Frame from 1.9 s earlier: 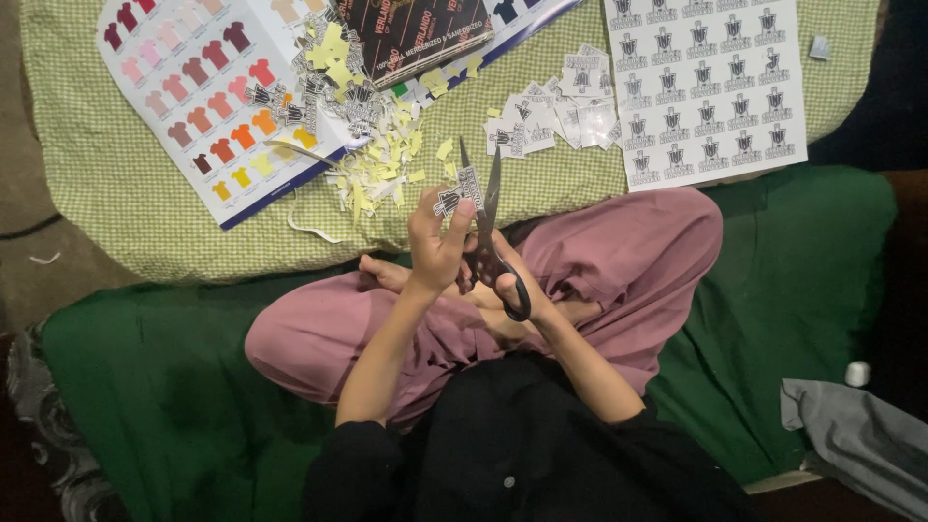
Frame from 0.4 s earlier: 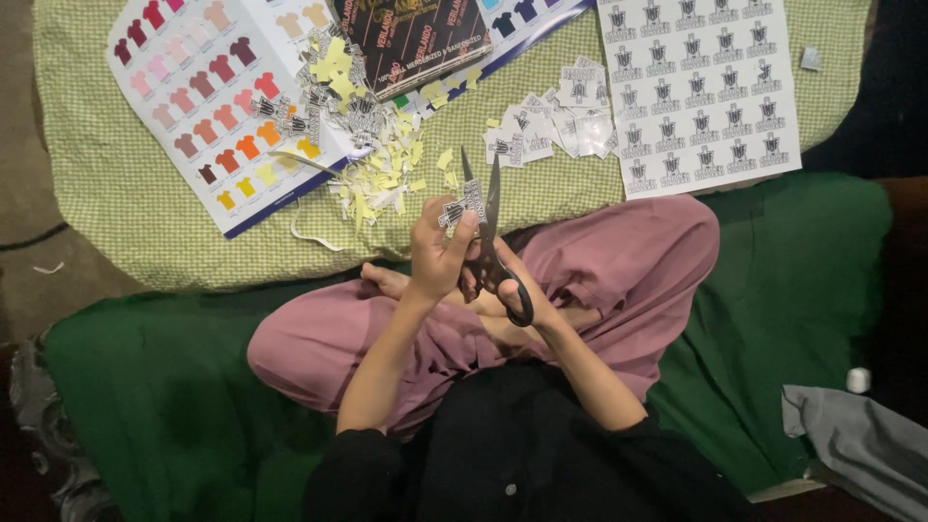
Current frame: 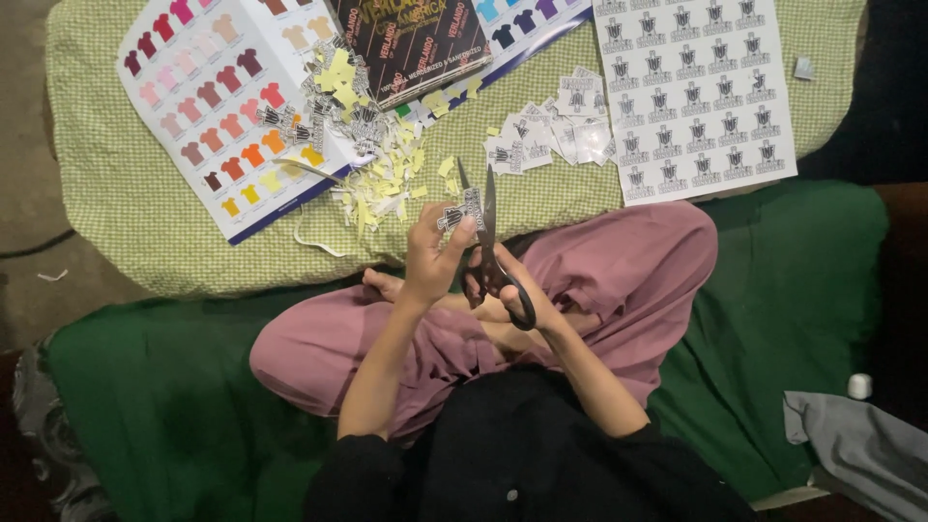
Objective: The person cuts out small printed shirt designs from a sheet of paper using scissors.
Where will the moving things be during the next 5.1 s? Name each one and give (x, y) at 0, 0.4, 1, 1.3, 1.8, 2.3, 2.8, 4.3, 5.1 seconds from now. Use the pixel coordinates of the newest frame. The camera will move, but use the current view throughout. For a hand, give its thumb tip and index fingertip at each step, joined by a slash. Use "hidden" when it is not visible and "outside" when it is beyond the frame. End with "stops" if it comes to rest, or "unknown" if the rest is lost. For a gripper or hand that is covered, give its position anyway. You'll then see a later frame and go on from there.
left hand: (473, 220)/(472, 226) (473, 220)/(474, 224) (475, 220)/(476, 224) (472, 221)/(473, 218) (475, 215)/(476, 238) (475, 218)/(478, 244) (472, 217)/(473, 236) stops
right hand: (514, 299)/(462, 265) (520, 303)/(464, 263) (525, 305)/(465, 262) (516, 303)/(463, 264) (509, 299)/(460, 255) (502, 293)/(454, 252) (513, 302)/(461, 251) (524, 299)/(480, 256) (531, 302)/(477, 257)

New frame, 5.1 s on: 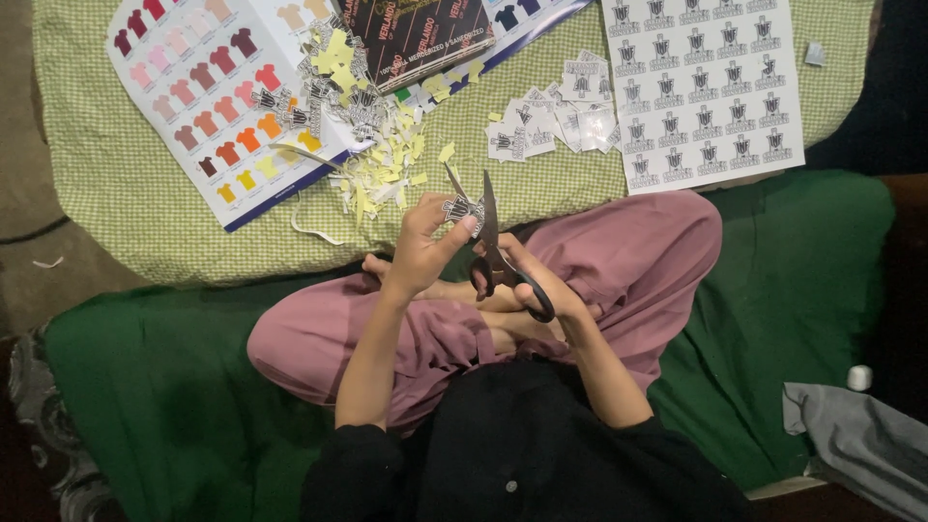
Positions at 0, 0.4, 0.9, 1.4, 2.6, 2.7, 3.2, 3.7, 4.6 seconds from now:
left hand: (476, 218)/(473, 225) (476, 221)/(473, 226) (474, 223)/(466, 238) (474, 222)/(461, 241) (470, 226)/(461, 239) (468, 227)/(459, 239) (475, 215)/(466, 220) (478, 214)/(473, 245) (480, 225)/(480, 246)
right hand: (531, 295)/(476, 248) (527, 297)/(478, 251) (537, 298)/(474, 256) (529, 299)/(475, 255) (529, 299)/(475, 255) (528, 299)/(476, 254) (522, 297)/(479, 244) (523, 289)/(469, 241) (509, 294)/(471, 246)

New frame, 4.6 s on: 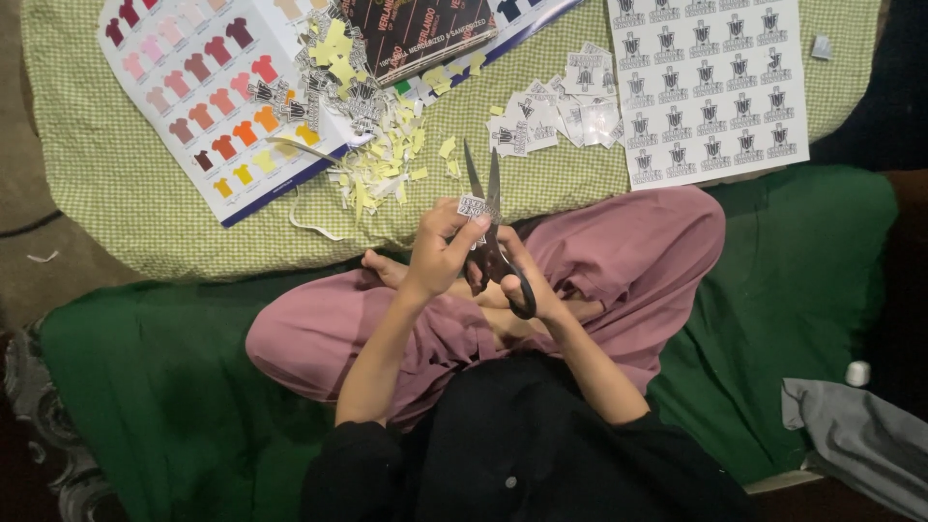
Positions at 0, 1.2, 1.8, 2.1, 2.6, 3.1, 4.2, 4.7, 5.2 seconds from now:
black-handled scissors: (490, 239) (487, 236) (529, 197) (553, 140) (531, 168) (501, 218) (508, 225) (509, 226) (515, 225)
small printed logo cutout: (473, 212) (466, 199) (468, 199) (476, 176) (465, 124) (474, 158) (490, 193) stops
left hand: (482, 222)/(481, 243) (472, 195)/(453, 225) (477, 194)/(458, 210) (494, 178)/(476, 181) (474, 125)/(479, 148) (484, 162)/(483, 172) (503, 189)/(502, 202) (502, 191)/(503, 204) (509, 185)/(491, 212)
right hand: (511, 292)/(473, 242) (501, 280)/(473, 231) (492, 231)/(519, 181) (506, 172)/(534, 139) (522, 205)/(507, 164) (495, 262)/(489, 207) (511, 281)/(495, 195) (521, 290)/(490, 200) (541, 281)/(494, 221)

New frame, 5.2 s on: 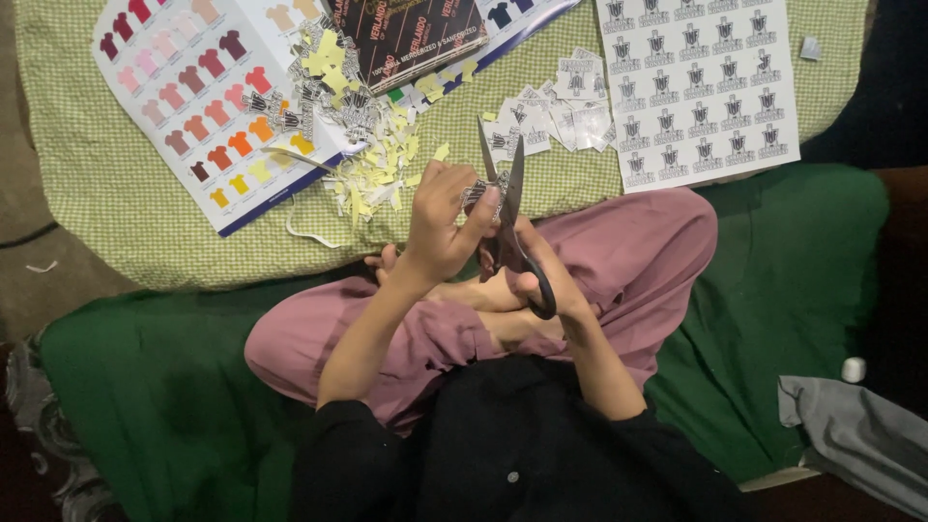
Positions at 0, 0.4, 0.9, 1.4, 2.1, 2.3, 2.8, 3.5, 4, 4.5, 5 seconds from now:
small printed logo cutout: (483, 194) (484, 196) (492, 200) (494, 205) (485, 207) (483, 207) (480, 210) (487, 214) (484, 216) (492, 212) (483, 216)
left hand: (498, 188)/(482, 216) (506, 193)/(489, 203) (505, 195)/(485, 210) (505, 197)/(485, 221) (500, 201)/(479, 216) (497, 198)/(477, 215) (494, 200)/(475, 215) (505, 207)/(481, 226) (499, 210)/(476, 226) (506, 205)/(483, 224) (500, 210)/(475, 224)
right hand: (533, 284)/(486, 224) (534, 300)/(494, 245) (528, 301)/(477, 214) (522, 299)/(484, 212) (528, 309)/(477, 239) (531, 304)/(481, 244) (533, 302)/(484, 245) (545, 305)/(482, 243) (540, 302)/(488, 246) (542, 293)/(484, 229) (536, 297)/(497, 243)

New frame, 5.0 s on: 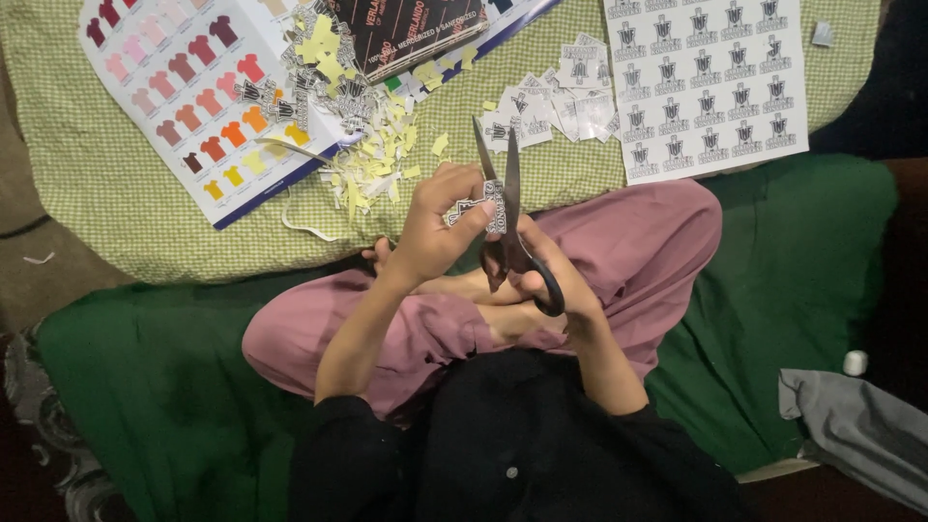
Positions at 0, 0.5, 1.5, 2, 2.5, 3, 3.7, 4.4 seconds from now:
small printed logo cutout: (481, 207) (487, 207) (484, 209) (495, 207) (484, 201) (469, 164) (473, 183) (479, 193)
left hand: (498, 201)/(472, 216) (500, 200)/(475, 219) (500, 203)/(474, 224) (511, 201)/(482, 220) (499, 197)/(484, 203) (463, 166)/(453, 187) (490, 182)/(490, 198) (499, 188)/(496, 210)
right hand: (535, 291)/(496, 234) (541, 292)/(483, 235) (531, 293)/(481, 235) (532, 296)/(476, 218) (541, 289)/(487, 229) (521, 290)/(475, 234) (519, 305)/(468, 237) (518, 291)/(485, 211)

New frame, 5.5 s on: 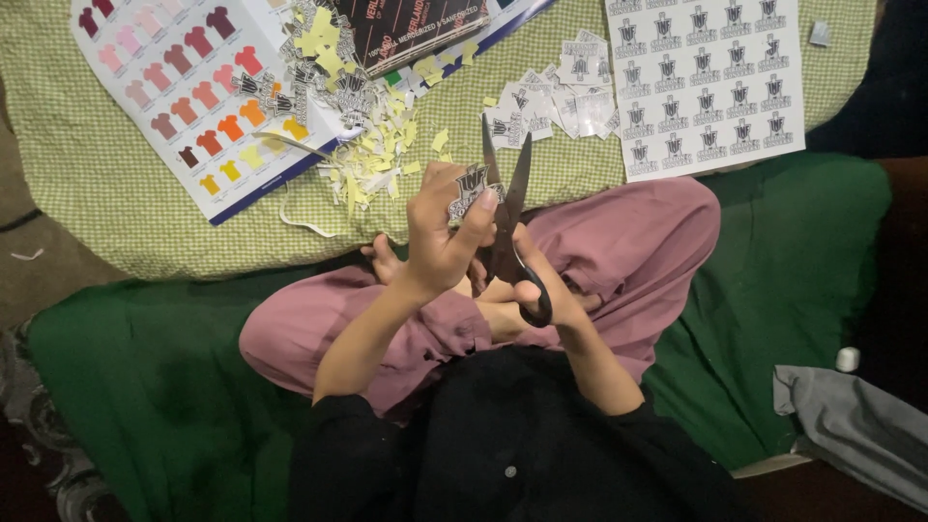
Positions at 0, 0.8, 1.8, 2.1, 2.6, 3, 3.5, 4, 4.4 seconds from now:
black-handled scissors: (505, 229) (505, 229) (504, 228) (500, 233) (498, 236) (500, 240) stops
small printed logo cutout: (473, 193) (475, 191) (470, 192) (466, 187) (469, 175) (478, 174) (482, 179) stops
left hand: (495, 190)/(485, 236) (497, 190)/(487, 236) (487, 187)/(484, 215) (487, 191)/(477, 204) (481, 184)/(468, 208) (483, 185)/(462, 223) stops
right hand: (528, 309)/(480, 230) (525, 295)/(476, 232) (503, 312)/(472, 236) (515, 306)/(474, 246) (521, 308)/(473, 250) (531, 319)/(468, 249) (534, 315)/(474, 246) (531, 318)/(473, 249) (528, 314)/(475, 253)

